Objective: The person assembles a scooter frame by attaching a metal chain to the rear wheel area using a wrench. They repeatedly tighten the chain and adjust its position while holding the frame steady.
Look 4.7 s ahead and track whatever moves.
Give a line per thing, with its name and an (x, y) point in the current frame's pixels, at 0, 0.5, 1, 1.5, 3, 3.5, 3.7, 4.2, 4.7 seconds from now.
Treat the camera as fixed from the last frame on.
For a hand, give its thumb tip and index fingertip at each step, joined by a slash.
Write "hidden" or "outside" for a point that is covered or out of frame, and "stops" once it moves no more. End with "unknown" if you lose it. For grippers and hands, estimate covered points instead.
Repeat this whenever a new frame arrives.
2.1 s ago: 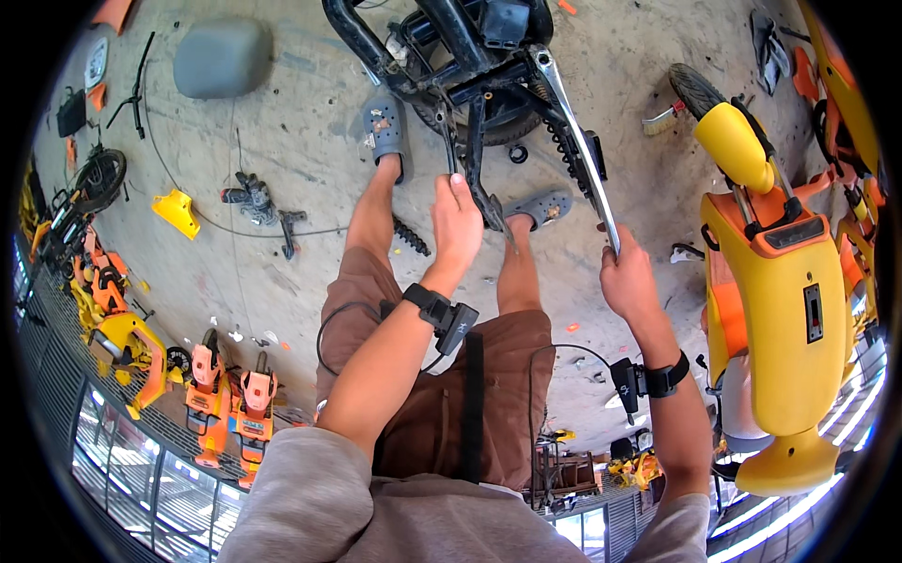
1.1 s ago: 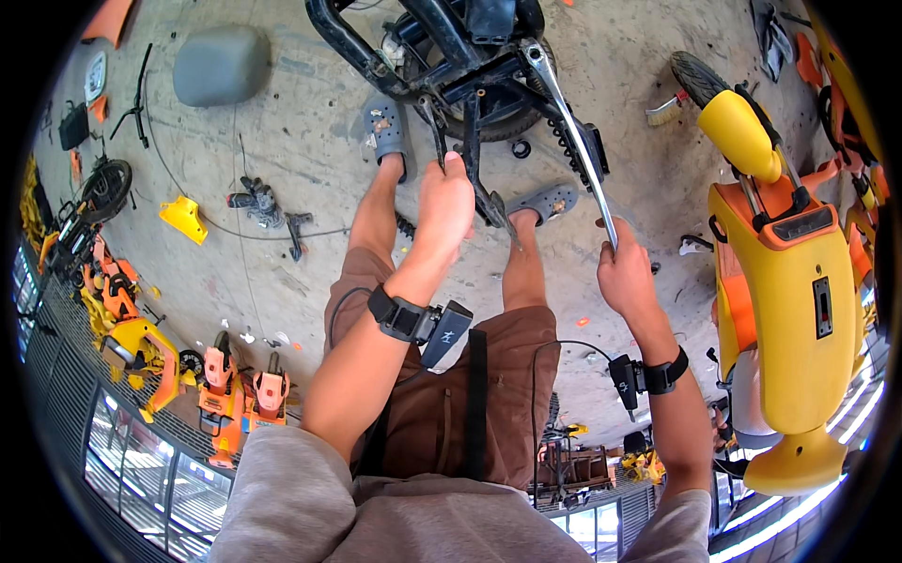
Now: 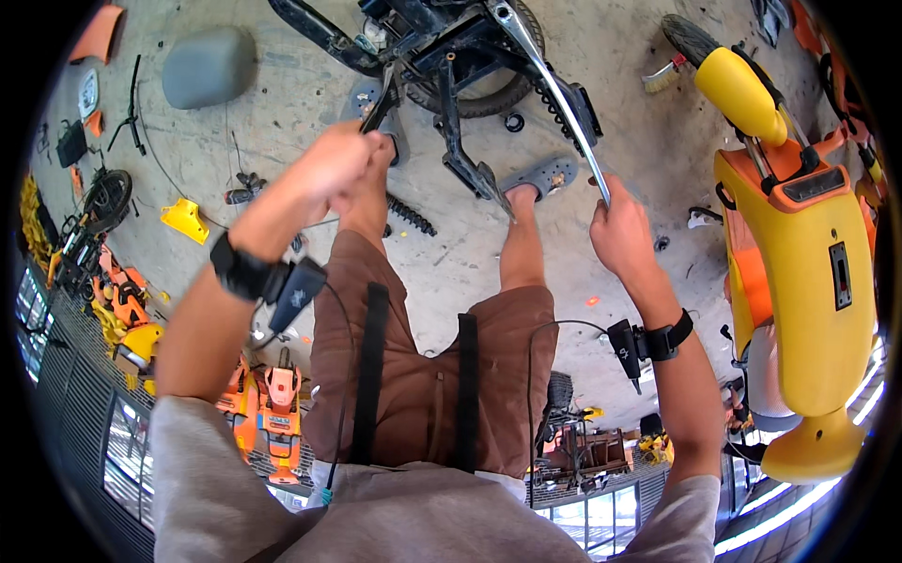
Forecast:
small dark wrench: (379, 108) (424, 118) (424, 109) (398, 99) (426, 106) (377, 101) (370, 119) (423, 116) (432, 110)
left hand: (379, 130)/(385, 148) (433, 148)/(435, 156) (440, 132)/(442, 143) (398, 105)/(410, 124) (439, 125)/(456, 149) (383, 80)/(405, 108) (358, 120)/(381, 149) (434, 140)/(441, 158) (446, 127)/(459, 145)

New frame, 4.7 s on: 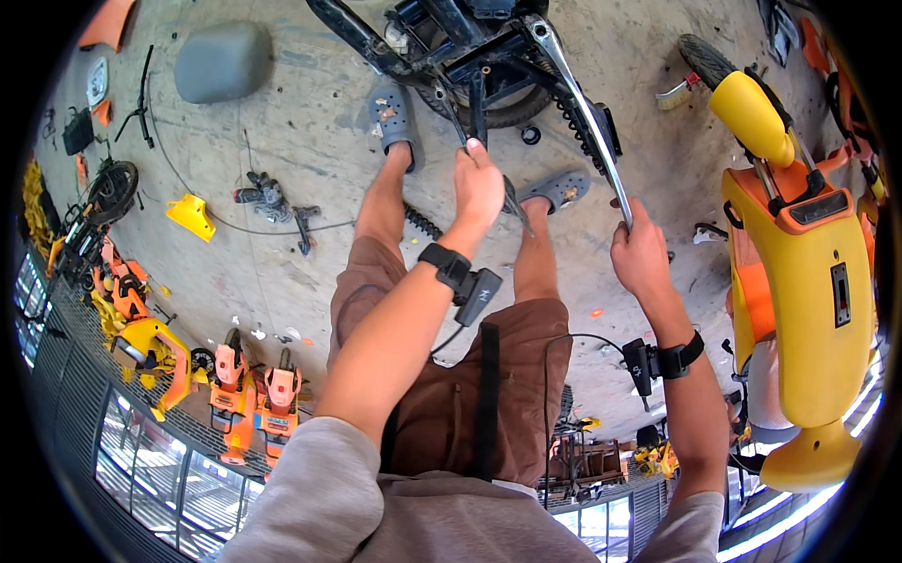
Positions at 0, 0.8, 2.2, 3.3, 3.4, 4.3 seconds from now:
small dark wrench: (455, 121) (406, 113) (432, 113) (448, 127) (442, 118) (412, 136)
left hand: (469, 139)/(480, 158) (409, 102)/(433, 125) (437, 132)/(452, 157) (463, 148)/(467, 165) (452, 140)/(463, 160) (408, 170)/(411, 182)

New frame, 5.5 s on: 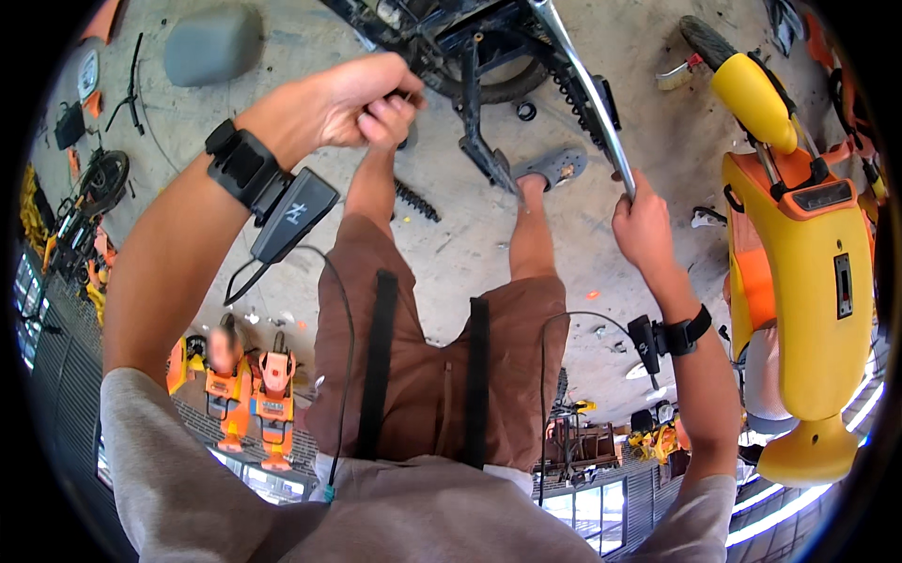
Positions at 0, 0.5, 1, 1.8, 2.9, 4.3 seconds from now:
small dark wrench: (404, 93) (420, 104) (452, 108) (441, 95) (443, 110) (413, 78)
left hand: (420, 85)/(426, 101) (428, 135)/(426, 150) (476, 134)/(471, 143) (460, 113)/(457, 130) (456, 139)/(455, 147) (416, 97)/(423, 111)

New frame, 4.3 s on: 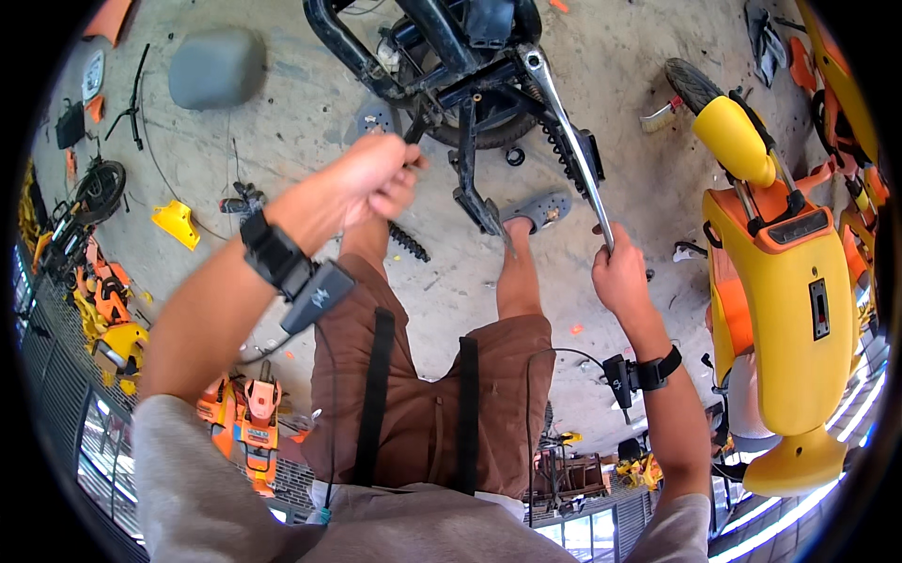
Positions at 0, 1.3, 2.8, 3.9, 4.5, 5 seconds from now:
small dark wrench: (414, 132) (446, 144) (446, 156) (437, 156) (442, 142) (408, 147)
left hand: (417, 152)/(423, 165) (463, 165)/(470, 179) (459, 182)/(461, 192) (448, 178)/(449, 189) (452, 154)/(464, 176) (420, 131)/(441, 148)

